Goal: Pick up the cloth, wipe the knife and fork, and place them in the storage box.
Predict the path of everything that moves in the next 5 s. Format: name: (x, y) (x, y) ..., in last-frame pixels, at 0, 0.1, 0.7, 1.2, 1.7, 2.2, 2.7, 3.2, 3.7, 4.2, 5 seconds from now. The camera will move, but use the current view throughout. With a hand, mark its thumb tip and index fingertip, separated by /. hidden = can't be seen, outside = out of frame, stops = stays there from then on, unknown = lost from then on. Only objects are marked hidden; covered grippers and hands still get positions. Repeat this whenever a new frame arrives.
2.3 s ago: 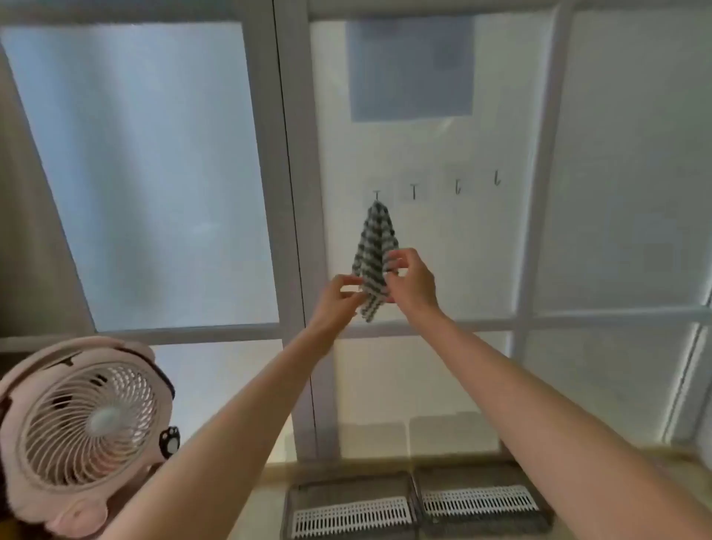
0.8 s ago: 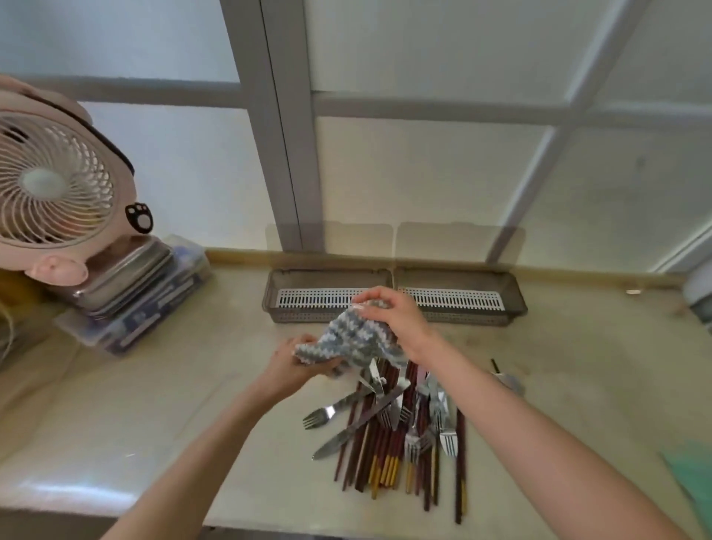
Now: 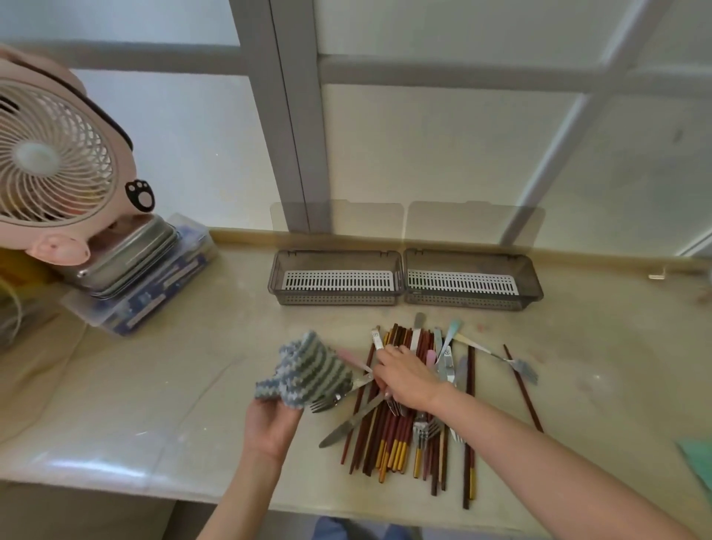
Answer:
gray and white striped cloth: (305, 373) (291, 368) (353, 304) (347, 333) (303, 283) (311, 294) (330, 307) (356, 344) (332, 338) (319, 341) (324, 327)
steel table knife: (362, 415) (361, 407) (345, 315) (355, 337) (369, 319) (347, 336) (316, 291) (329, 278) (323, 257) (313, 255) (314, 264)
steel fork: (379, 345) (379, 345) (379, 345) (379, 345) (379, 345) (379, 345) (379, 345) (379, 345) (379, 345) (379, 345) (348, 306)
left hand: (296, 375)/(303, 361) (279, 376)/(290, 363) (343, 310)/(353, 298) (339, 313)/(342, 310) (297, 265)/(307, 261) (299, 281)/(302, 279) (321, 286)/(329, 290) (351, 306)/(356, 309) (324, 311)/(320, 318) (303, 321)/(311, 322) (314, 323)/(319, 315)
right hand: (386, 384)/(380, 380) (386, 373)/(381, 377) (362, 331)/(360, 333) (365, 345)/(366, 347) (376, 333)/(381, 336) (367, 351)/(368, 352) (354, 337)/(340, 313) (363, 291)/(365, 286) (351, 268)/(356, 263) (348, 272)/(337, 270) (366, 328)/(369, 322)

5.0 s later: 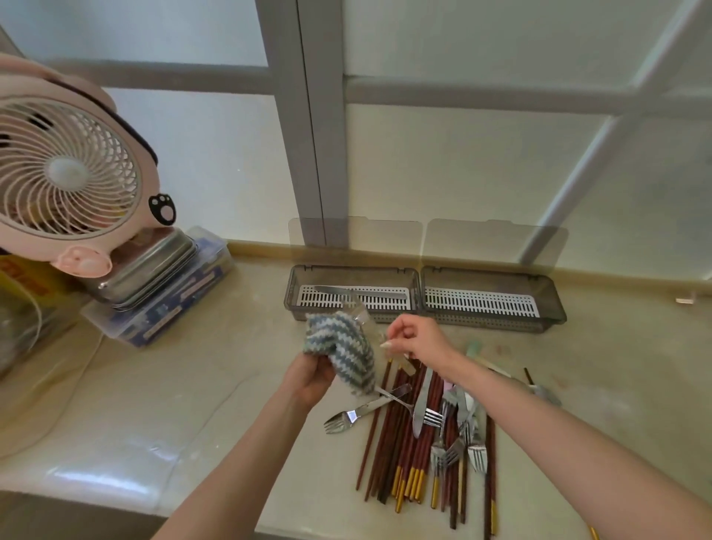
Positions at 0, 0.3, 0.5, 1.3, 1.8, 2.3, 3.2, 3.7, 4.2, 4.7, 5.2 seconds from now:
gray and white striped cloth: (342, 346) (358, 341) (355, 341) (369, 345) (357, 338) (356, 347) (350, 333) (353, 373) (338, 368) (353, 351) (329, 354)
steel fork: (378, 335) (373, 354) (376, 352) (373, 324) (373, 321) (361, 330) (342, 315) (357, 301) (355, 308) (348, 299) (348, 299)
left hand: (331, 342)/(338, 334) (349, 339)/(356, 333) (344, 330)/(349, 326) (363, 323)/(363, 321) (346, 334)/(361, 316) (354, 324)/(357, 325) (350, 320)/(358, 320) (360, 340)/(358, 336) (335, 334)/(337, 342) (355, 317)/(363, 323) (316, 337)/(325, 325)
right hand: (385, 349)/(388, 343) (372, 355)/(372, 351) (372, 355)/(372, 354) (376, 337)/(375, 336) (374, 331)/(374, 332) (365, 345)/(362, 338) (360, 342)/(368, 333) (357, 313)/(356, 313) (373, 300)/(366, 307) (369, 311)/(362, 301) (376, 412)/(369, 400)

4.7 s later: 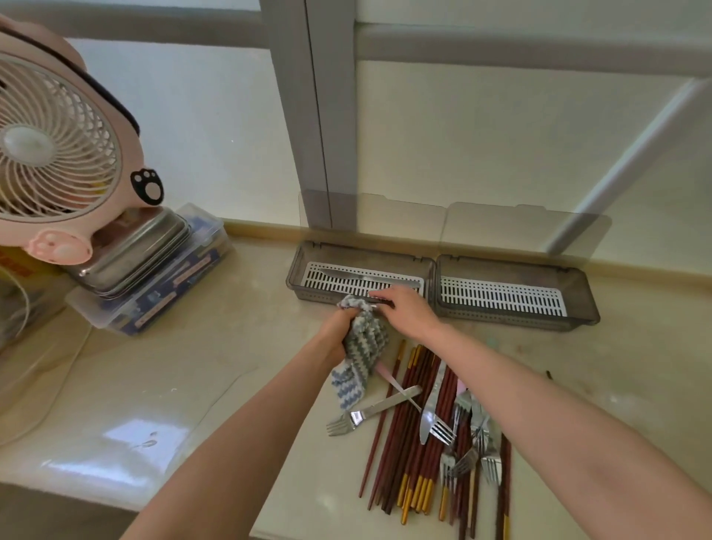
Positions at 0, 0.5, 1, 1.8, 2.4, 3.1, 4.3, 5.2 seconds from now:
gray and white striped cloth: (359, 350) (333, 354) (337, 366) (353, 359) (373, 365) (363, 360) (367, 371) (363, 379)
steel fork: (374, 410) (366, 415) (394, 360) (380, 388) (390, 370) (355, 327) (362, 284) (362, 299)
left hand: (362, 313)/(371, 318) (318, 335)/(329, 321) (324, 353)/(338, 341) (356, 331)/(353, 331) (379, 336)/(385, 346) (365, 331)/(372, 332) (357, 339)/(365, 342) (350, 350)/(363, 350)
right hand: (378, 304)/(370, 293) (383, 415)/(375, 401) (391, 370)/(399, 363) (376, 380)/(379, 381) (386, 365)/(387, 362) (377, 369)/(381, 359) (382, 277)/(370, 282) (402, 355)/(400, 359)

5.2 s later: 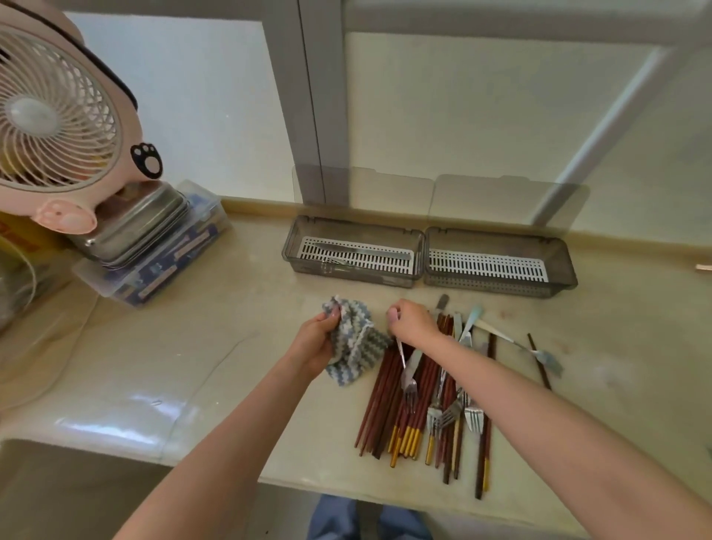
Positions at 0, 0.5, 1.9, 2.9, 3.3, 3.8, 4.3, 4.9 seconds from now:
gray and white striped cloth: (355, 338) (359, 326) (347, 305) (358, 327) (352, 327) (353, 334) (361, 340) (359, 345)
pink-handled fork: (403, 356) (381, 276) (345, 305) (381, 238) (362, 263) (373, 265) stops
steel table knife: (417, 355) (417, 355) (417, 355) (417, 355) (417, 355) (417, 355) (417, 355) (454, 345)
left hand: (343, 312)/(355, 312) (344, 302)/(355, 294) (330, 277)/(338, 277) (363, 304)/(363, 307) (346, 313)/(351, 309) (346, 320)/(353, 318) (357, 326)/(367, 324) (353, 327)/(365, 328)
right hand: (392, 320)/(391, 324) (411, 294)/(409, 288) (364, 334)/(356, 322) (378, 246)/(374, 249) (377, 258)/(365, 264) (395, 263)/(381, 265) (434, 334)/(412, 346) (428, 347)/(425, 352)

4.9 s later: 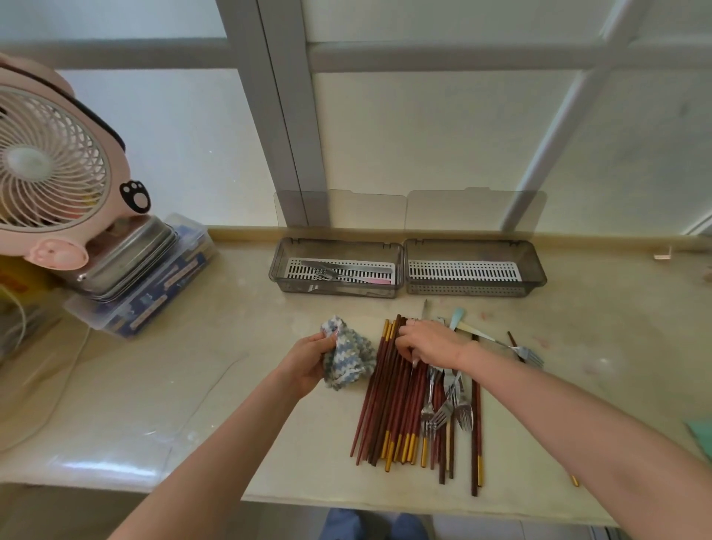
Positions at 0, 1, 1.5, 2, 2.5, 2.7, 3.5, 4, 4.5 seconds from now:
gray and white striped cloth: (347, 354) (326, 320) (301, 314) (320, 320) (347, 332) (344, 341) (340, 356) (344, 348) (395, 334)
steel table knife: (422, 334) (352, 333) (327, 313) (309, 298) (313, 288) (324, 292) (341, 254) (342, 264) (342, 264)
left hand: (340, 338)/(351, 338) (318, 294)/(321, 290) (290, 285)/(296, 286) (313, 294)/(322, 298) (347, 320)/(351, 317) (347, 329)/(345, 327) (334, 340)/(327, 348) (348, 324)/(349, 329) (384, 310)/(396, 312)
right hand: (414, 352)/(412, 358) (335, 319)/(338, 315) (351, 323)/(344, 341) (349, 332)/(331, 326) (355, 328)/(355, 321) (352, 341)/(357, 345) (367, 256)/(353, 248) (373, 262)/(363, 262) (444, 341)/(445, 342)

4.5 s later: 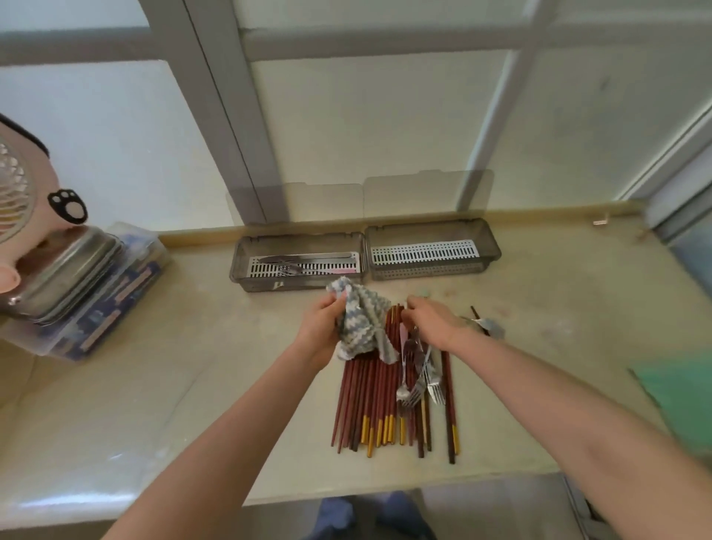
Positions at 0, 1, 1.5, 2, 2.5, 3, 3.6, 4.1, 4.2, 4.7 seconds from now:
gray and white striped cloth: (363, 320) (356, 322) (344, 312) (316, 285) (346, 291) (345, 295) (339, 315) (336, 319) (336, 319) (333, 326)
blue-handled fork: hidden (375, 330) (384, 348) (382, 314) (379, 322) (377, 322) (373, 304) (363, 294) (362, 292) (346, 250)
cream-handled fork: hidden (370, 312) (363, 317) (350, 297) (340, 274) (335, 270) (311, 263) (301, 262) (301, 264) (318, 270)
left hand: (349, 298)/(361, 299) (358, 302)/(367, 300) (344, 287)/(339, 288) (307, 252)/(298, 257) (335, 267)/(343, 270) (336, 279)/(347, 276) (340, 290)/(344, 288) (330, 291)/(338, 289) (329, 291)/(338, 291) (310, 308)/(320, 311)
right hand: (413, 321)/(414, 322) (371, 314)/(373, 315) (372, 316)/(366, 322) (370, 310)/(370, 318) (361, 299)/(356, 307) (352, 306)/(365, 311) (347, 299)/(346, 303) (339, 290)/(338, 295) (339, 288)/(337, 294) (349, 261)/(352, 270)

